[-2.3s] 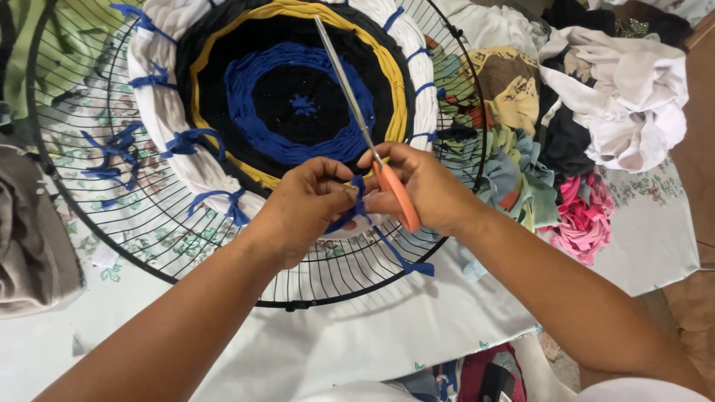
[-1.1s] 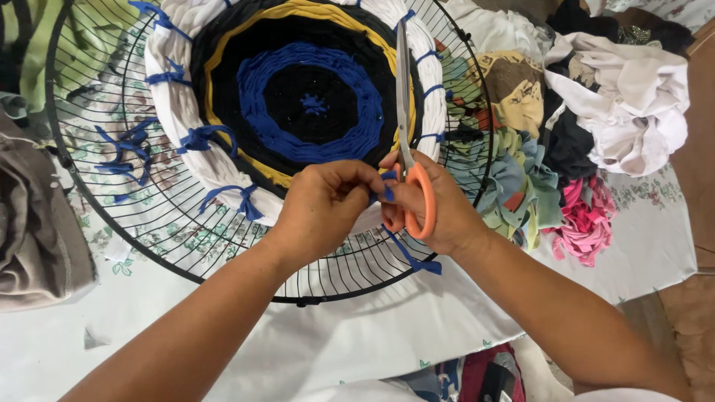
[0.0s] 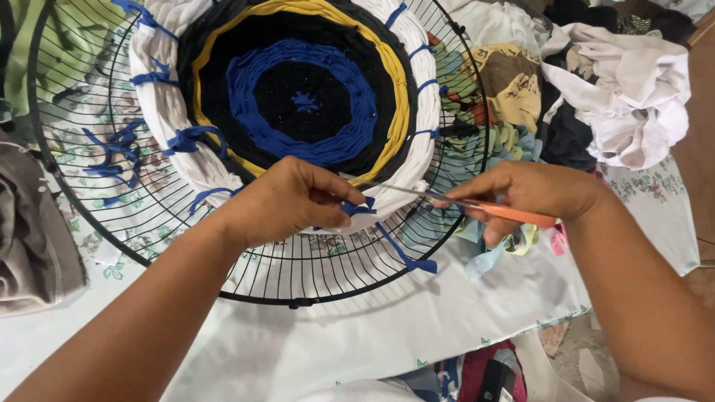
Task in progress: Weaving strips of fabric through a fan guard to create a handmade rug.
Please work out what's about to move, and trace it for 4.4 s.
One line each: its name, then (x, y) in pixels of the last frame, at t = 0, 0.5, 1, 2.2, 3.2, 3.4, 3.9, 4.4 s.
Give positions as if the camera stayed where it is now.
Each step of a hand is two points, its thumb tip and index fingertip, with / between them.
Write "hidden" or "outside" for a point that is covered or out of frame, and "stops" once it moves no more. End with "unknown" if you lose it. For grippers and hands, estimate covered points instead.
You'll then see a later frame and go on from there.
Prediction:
orange-handled scissors: (452, 202) (468, 217) (468, 220) (470, 232) stops
blue fabric strip: (355, 209) (355, 218) (358, 227) (359, 236) (363, 234) (364, 235) (364, 232) (359, 230)
left hand: (347, 221)/(360, 202) (349, 238)/(366, 213) (347, 228)/(372, 214) (352, 235)/(384, 230) (364, 228)/(395, 220) (369, 230)/(402, 223) (367, 226)/(397, 212) (357, 222)/(390, 194)
right hand: (488, 250)/(438, 203) (497, 257)/(451, 218) (501, 262)/(454, 223) (509, 273)/(457, 240) (511, 277)/(463, 243) (510, 280)/(454, 241) (507, 278)/(463, 246) (506, 273)/(464, 240)

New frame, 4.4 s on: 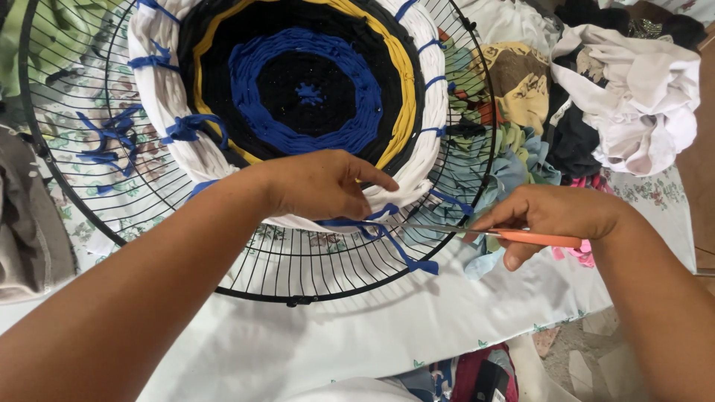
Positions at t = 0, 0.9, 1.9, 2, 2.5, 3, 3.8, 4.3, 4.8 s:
orange-handled scissors: (471, 231) (470, 231) (459, 230) (460, 230) (458, 230) (461, 233) (462, 230) (455, 227) (453, 227)
blue fabric strip: (363, 224) (359, 226) (355, 232) (355, 232) (351, 230) stops
left hand: (362, 216)/(395, 189) (365, 220)/(382, 191) (370, 224)/(382, 193) (371, 224)/(383, 193) (370, 221)/(381, 191) (342, 225)/(370, 194) (356, 226)/(353, 219) (363, 220)/(360, 225) (365, 222)/(362, 224)
right hand: (507, 272)/(466, 238) (507, 277)/(460, 239) (494, 274)/(446, 238) (496, 273)/(448, 238) (491, 270)/(446, 240) (493, 272)/(451, 241) (493, 268)/(450, 236) (488, 273)/(446, 233) (489, 267)/(443, 236)

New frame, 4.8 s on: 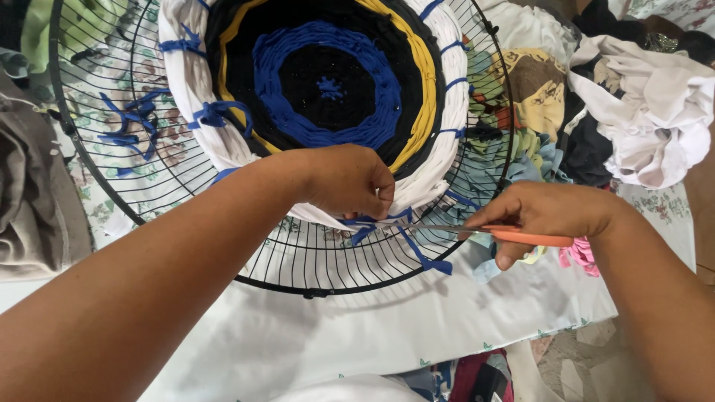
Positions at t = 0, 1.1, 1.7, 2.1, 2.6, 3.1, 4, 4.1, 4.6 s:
orange-handled scissors: (465, 229) (457, 226) (458, 224) (457, 221) (461, 218) (459, 220) (470, 215) (499, 200) (380, 123)
blue fabric strip: (364, 226) (353, 227) (350, 225) (350, 223) (349, 221) (348, 222) (350, 225) (347, 230) (328, 233)
left hand: (381, 217)/(377, 220) (386, 214)/(382, 218) (385, 210)/(378, 214) (386, 211)/(381, 214) (384, 208)/(380, 213) (384, 205)/(378, 211) (375, 205)/(374, 214) (364, 216)/(367, 221) (315, 282)/(326, 271)
right hand: (500, 270)/(454, 237) (482, 268)/(450, 233) (487, 268)/(449, 229) (480, 262)/(449, 227) (487, 260)/(449, 225) (489, 262)/(449, 224) (508, 255)/(468, 211) (526, 239)/(491, 201) (387, 148)/(389, 118)

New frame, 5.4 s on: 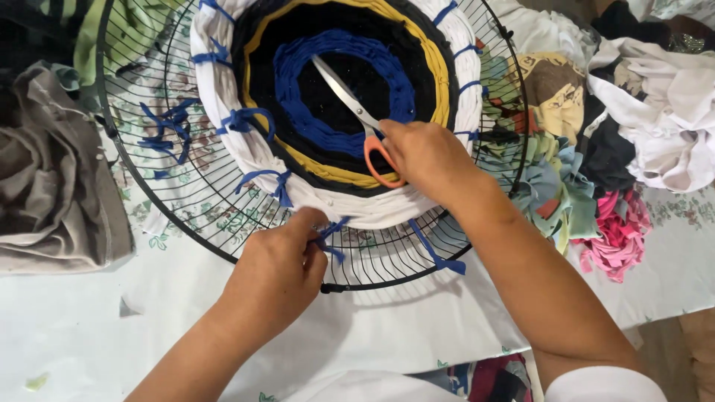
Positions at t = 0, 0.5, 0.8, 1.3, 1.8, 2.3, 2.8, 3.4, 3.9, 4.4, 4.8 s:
blue fabric strip: (331, 237) (333, 233) (349, 240) (338, 246) (345, 214) (346, 213) (344, 222) (345, 222) (345, 228) stops
left hand: (316, 251)/(320, 223) (314, 245)/(318, 240) (315, 250)/(321, 246) (305, 248)/(322, 242) (317, 245)/(321, 238) (339, 182)/(349, 196) (342, 186)/(344, 206) (339, 203)/(334, 213) (339, 205)/(334, 211) (335, 200)/(336, 201) (338, 203)/(338, 208)
right hand: (389, 144)/(383, 125) (360, 234)/(353, 222) (381, 258)/(373, 250) (353, 235)/(350, 184) (357, 218)/(357, 199) (353, 222)/(343, 181) (371, 210)/(348, 181) (358, 203)/(349, 194) (354, 203)/(343, 197) (352, 207)/(339, 199) (347, 202)/(342, 193)

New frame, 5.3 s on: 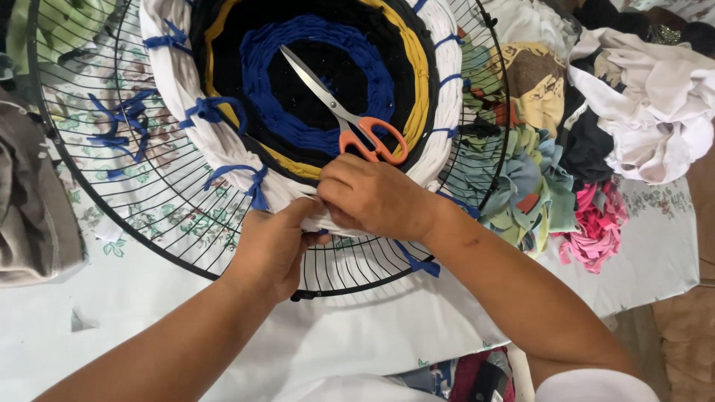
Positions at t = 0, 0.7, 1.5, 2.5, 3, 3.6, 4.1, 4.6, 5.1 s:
blue fabric strip: (324, 230) (324, 231) hidden (332, 212) (339, 225) (331, 224) (321, 211) (330, 225) (332, 218)
left hand: (314, 200)/(319, 204) (314, 202)/(316, 193) (315, 198)/(320, 199) (317, 239)/(312, 245) (328, 254)/(342, 234) (323, 235)/(315, 231) (323, 233)/(313, 225) (323, 238)/(316, 231) (316, 241)/(315, 242)
right hand: (331, 211)/(327, 201) (339, 211)/(325, 202) (331, 206)/(322, 202) (349, 222)/(345, 213) (355, 220)/(348, 212) (344, 234)/(335, 219) (333, 211)/(323, 202) (341, 229)/(330, 216) (356, 228)/(347, 216)

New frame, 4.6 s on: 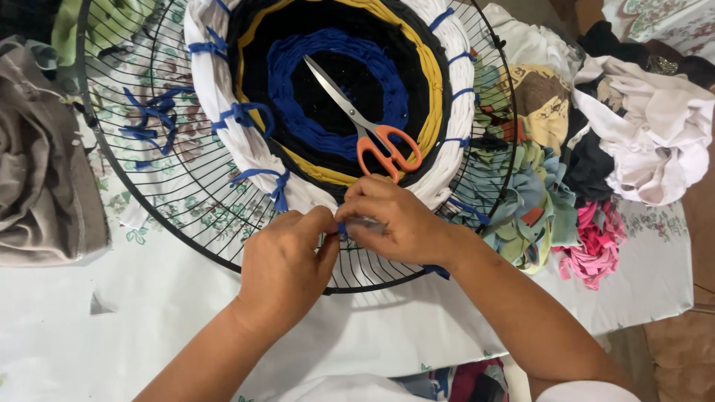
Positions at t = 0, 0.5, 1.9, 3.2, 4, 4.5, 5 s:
left hand: (334, 240)/(327, 233) (326, 243)/(326, 244) (341, 242)/(338, 238) (337, 233)/(336, 233) (332, 231)/(333, 227) (334, 240)/(339, 234) (312, 242)/(309, 248)
right hand: (351, 233)/(341, 219) (365, 232)/(358, 220) (350, 226)/(344, 216) (351, 240)/(350, 228) (365, 247)/(364, 243) (365, 262)/(370, 252) (373, 251)/(382, 245)

